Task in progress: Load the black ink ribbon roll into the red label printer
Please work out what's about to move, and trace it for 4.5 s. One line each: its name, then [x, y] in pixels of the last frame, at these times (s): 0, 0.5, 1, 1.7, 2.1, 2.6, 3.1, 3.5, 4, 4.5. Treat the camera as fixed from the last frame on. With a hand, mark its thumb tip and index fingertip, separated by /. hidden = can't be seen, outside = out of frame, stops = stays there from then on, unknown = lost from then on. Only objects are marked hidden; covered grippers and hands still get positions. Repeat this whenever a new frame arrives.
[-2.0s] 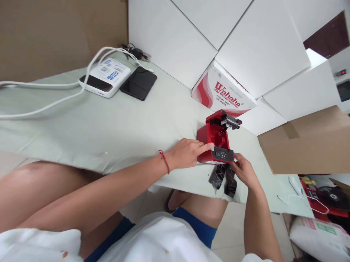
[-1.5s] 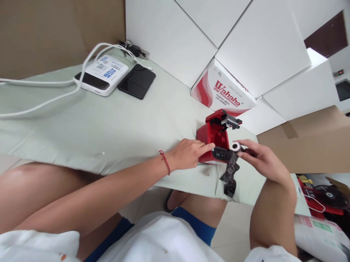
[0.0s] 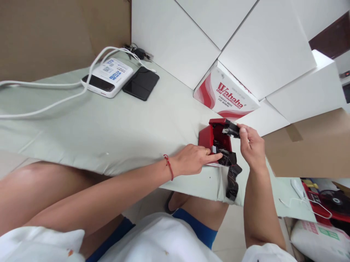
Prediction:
black ink ribbon roll with white core: [221, 152] [221, 152] [221, 152] [221, 152] [220, 149] [233, 171] [220, 179] stops
black ink ribbon roll with white core: [233, 183] [233, 183] [233, 183] [233, 183] [233, 183] [233, 183] [230, 182] [237, 156] [223, 150] [224, 155]
left hand: [201, 159]/[220, 156] [200, 148]/[217, 141] [201, 151]/[213, 152] [200, 151]/[213, 151] [200, 153]/[212, 151] [199, 153]/[213, 150] [199, 153]/[212, 150] [198, 156]/[213, 149] [207, 159]/[223, 155] [206, 161]/[222, 159]
right hand: [241, 129]/[234, 125] [229, 147]/[223, 145] [231, 155]/[225, 151] [232, 150]/[227, 149] [218, 144]/[212, 138] [238, 165]/[234, 160] [235, 167]/[232, 162] [242, 154]/[235, 146] [214, 144]/[212, 146] [233, 126]/[232, 115]

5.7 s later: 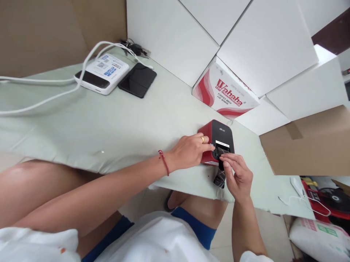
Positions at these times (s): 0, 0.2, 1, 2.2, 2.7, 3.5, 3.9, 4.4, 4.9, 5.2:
black ink ribbon roll with white core: [220, 178] [220, 178] [220, 178] [233, 175] [219, 141] [221, 153] stops
black ink ribbon roll with white core: [223, 154] [223, 154] [223, 149] [228, 182] stops
left hand: [201, 149]/[213, 150] [197, 149]/[213, 149] [198, 154]/[213, 149] [207, 156]/[212, 150] [205, 162]/[221, 157] [207, 166]/[221, 164] [199, 150]/[216, 137] [201, 145]/[212, 144] [202, 145]/[209, 149] [198, 145]/[208, 150]
right hand: [225, 164]/[219, 160] [227, 161]/[221, 159] [216, 142]/[211, 140] [240, 173]/[232, 168] [217, 138]/[211, 133] [231, 132]/[224, 132] [231, 151]/[216, 138] [231, 154]/[219, 146] [229, 163]/[218, 160] [234, 150]/[223, 147]

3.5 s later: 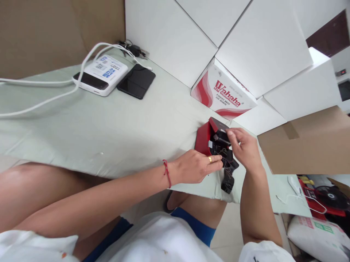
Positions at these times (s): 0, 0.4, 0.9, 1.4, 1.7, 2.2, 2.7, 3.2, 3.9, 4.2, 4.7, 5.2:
black ink ribbon roll with white core: [222, 153] [222, 153] [222, 153] [222, 153] [222, 153] [221, 144] [234, 141] [215, 175] stops
black ink ribbon roll with white core: [228, 180] [228, 180] [228, 180] [228, 180] [228, 180] [228, 180] [228, 180] [227, 178] [251, 164] [225, 144] [220, 152] [220, 155]
left hand: [207, 167]/[221, 165] [199, 150]/[216, 138] [201, 146]/[211, 145] [202, 146]/[209, 150] [198, 146]/[208, 150] [201, 148]/[209, 147] [199, 146]/[213, 138] [199, 149]/[212, 147] [201, 151]/[213, 149] [203, 152]/[217, 148] [206, 163]/[221, 161] [207, 164]/[221, 161]
right hand: [230, 132]/[223, 133] [230, 152]/[216, 138] [230, 155]/[219, 146] [229, 164]/[218, 161] [233, 151]/[222, 148] [222, 132]/[216, 129] [232, 143]/[232, 138] [227, 164]/[225, 159] [251, 166]/[246, 158] [230, 142]/[222, 133] [216, 138]/[209, 137] [237, 119]/[236, 110]

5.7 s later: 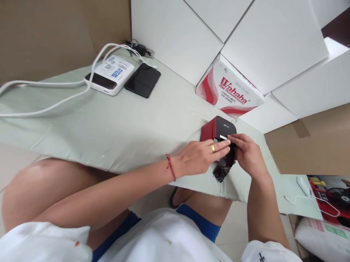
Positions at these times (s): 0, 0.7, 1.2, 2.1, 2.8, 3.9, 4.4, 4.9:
black ink ribbon roll with white core: [220, 172] [220, 172] [220, 172] [220, 172] [245, 150] [223, 149] stops
black ink ribbon roll with white core: [229, 155] [229, 155] [229, 155] [240, 171] [236, 178] stops
left hand: [210, 154]/[228, 149] [203, 142]/[215, 143] [200, 143]/[215, 143] [196, 149]/[215, 143] [198, 152]/[219, 148] [214, 158]/[226, 157] [202, 143]/[224, 132] [202, 140]/[219, 143]
right hand: [238, 145]/[225, 137] [237, 155]/[226, 151] [238, 152]/[228, 148] [248, 162]/[245, 161] [252, 151]/[243, 144] [240, 125]/[235, 117] [237, 141]/[229, 144] [239, 148]/[227, 144]

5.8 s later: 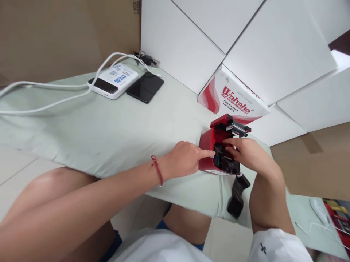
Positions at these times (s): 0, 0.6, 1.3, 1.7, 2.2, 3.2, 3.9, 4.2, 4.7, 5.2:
black ink ribbon roll with white core: [224, 156] [258, 157] [221, 190] stops
black ink ribbon roll with white core: [238, 195] [238, 195] [240, 194] [232, 154] [226, 157] [227, 164] [227, 164] [228, 159] [239, 148] [240, 184]
left hand: [194, 159]/[214, 154] [194, 163]/[214, 154] [192, 165]/[214, 156] [192, 165]/[214, 156] [193, 166]/[214, 156] [193, 155]/[215, 142] [197, 159]/[214, 154] [196, 159]/[214, 153] [186, 163]/[214, 154] [176, 164]/[182, 166]
right hand: [230, 148]/[222, 146] [260, 161]/[258, 154] [247, 183]/[242, 178] [235, 152]/[227, 143] [216, 146]/[210, 146] [235, 160]/[226, 155] [268, 171]/[258, 163] [229, 147]/[224, 145] [245, 151]/[242, 142] [242, 166]/[237, 160]

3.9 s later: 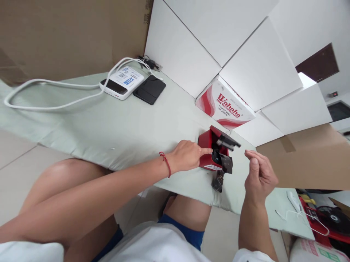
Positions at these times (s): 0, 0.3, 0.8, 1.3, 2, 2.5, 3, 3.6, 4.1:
black ink ribbon roll with white core: [218, 181] [218, 181] [218, 181] [218, 181] [244, 168] [218, 151] [220, 153] [222, 159] [222, 159]
black ink ribbon roll with white core: [223, 159] [223, 156] [232, 145] [232, 178] [231, 184] stops
left hand: [197, 155]/[211, 150] [197, 155]/[212, 150] [188, 158]/[212, 150] [180, 159]/[185, 162] [171, 145]/[175, 150] [168, 149]/[171, 154] [168, 151]/[172, 157] [177, 151]/[179, 156] [202, 167]/[219, 162]
right hand: [255, 161]/[247, 155] [224, 145]/[219, 143] [237, 148]/[234, 140] [234, 162]/[229, 157] [251, 169]/[245, 160] [221, 150]/[213, 146] [222, 151]/[213, 150] [232, 138]/[225, 136] [235, 135]/[233, 128]

